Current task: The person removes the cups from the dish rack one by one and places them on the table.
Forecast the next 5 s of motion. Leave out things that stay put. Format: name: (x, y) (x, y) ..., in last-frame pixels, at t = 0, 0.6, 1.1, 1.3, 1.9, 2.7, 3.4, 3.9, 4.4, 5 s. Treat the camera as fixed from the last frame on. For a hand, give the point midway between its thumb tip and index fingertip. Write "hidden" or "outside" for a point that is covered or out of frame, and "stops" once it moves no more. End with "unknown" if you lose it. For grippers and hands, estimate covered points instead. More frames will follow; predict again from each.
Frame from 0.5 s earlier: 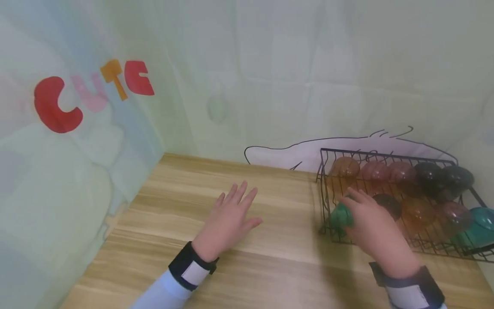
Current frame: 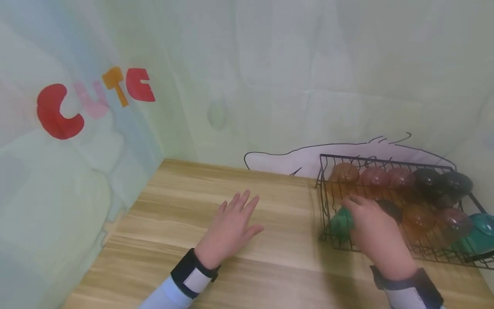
green translucent cup: (343, 222) (355, 210) (323, 188) (305, 187) (285, 189) (279, 193) (263, 190) (222, 172) (188, 173) (180, 176)
left hand: (252, 210) (246, 203) (245, 200) (249, 199) (261, 194) (260, 186) (250, 185) (212, 169) (179, 169) (170, 171)
right hand: (338, 213) (346, 205) (318, 190) (301, 189) (282, 194) (274, 199) (272, 203) (277, 204) stops

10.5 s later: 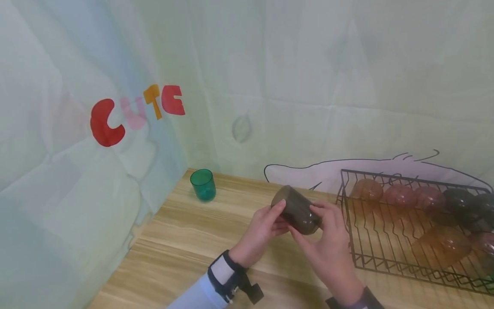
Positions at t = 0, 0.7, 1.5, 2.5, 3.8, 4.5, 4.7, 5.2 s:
dark gray translucent cup: (296, 209) (292, 212) (272, 196) (239, 188) (230, 190) stops
left hand: (278, 202) (272, 200) (257, 188) (230, 181) (220, 184) (225, 182) (235, 183) (271, 196)
right hand: (292, 217) (288, 223) (292, 219) (293, 217) (289, 221) (309, 211) (325, 204) (345, 197)

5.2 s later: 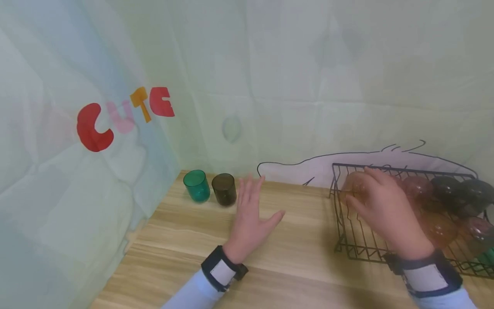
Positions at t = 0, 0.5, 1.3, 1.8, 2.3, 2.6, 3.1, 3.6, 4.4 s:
amber translucent cup: (356, 186) (356, 186) (353, 185) (353, 188) (355, 196) (359, 191) (356, 182) (329, 183) (299, 192)
left hand: (263, 193) (279, 208) (282, 221) (283, 223) (283, 223) (284, 223) (280, 216) (278, 208) (276, 202)
right hand: (335, 190) (335, 185) (333, 182) (337, 185) (341, 188) (345, 188) (341, 179) (320, 181) (293, 194)

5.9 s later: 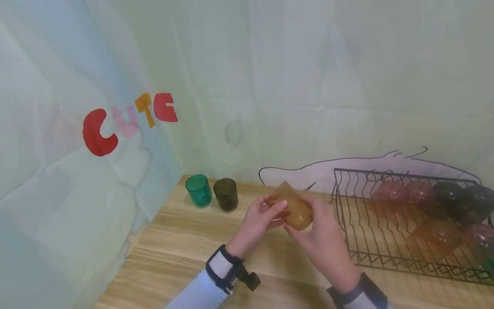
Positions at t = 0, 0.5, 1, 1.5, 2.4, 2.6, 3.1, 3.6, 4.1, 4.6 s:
amber translucent cup: (292, 206) (288, 205) (271, 195) (258, 197) stops
left hand: (273, 198) (273, 198) (261, 191) (251, 193) (246, 196) (244, 196) (256, 197) (280, 208) (287, 221) (287, 226)
right hand: (284, 211) (285, 212) (290, 211) (287, 219) (285, 221) (292, 217) (345, 202) (396, 213) (405, 215) (405, 231)

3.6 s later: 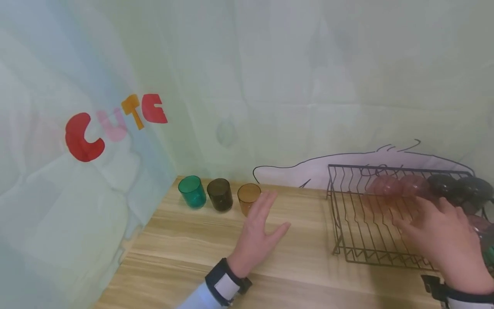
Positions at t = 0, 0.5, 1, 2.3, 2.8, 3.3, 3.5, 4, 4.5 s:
amber translucent cup: (428, 232) (428, 232) (423, 232) (366, 201) (317, 196) (299, 199) (297, 199) (295, 201) (293, 208)
left hand: (273, 207) (281, 220) (281, 225) (278, 224) (282, 221) (281, 216) (280, 214) (275, 207) (274, 205)
right hand: (391, 208) (399, 209) (399, 226) (354, 193) (312, 192) (297, 197) (295, 197) (292, 203) (289, 213)

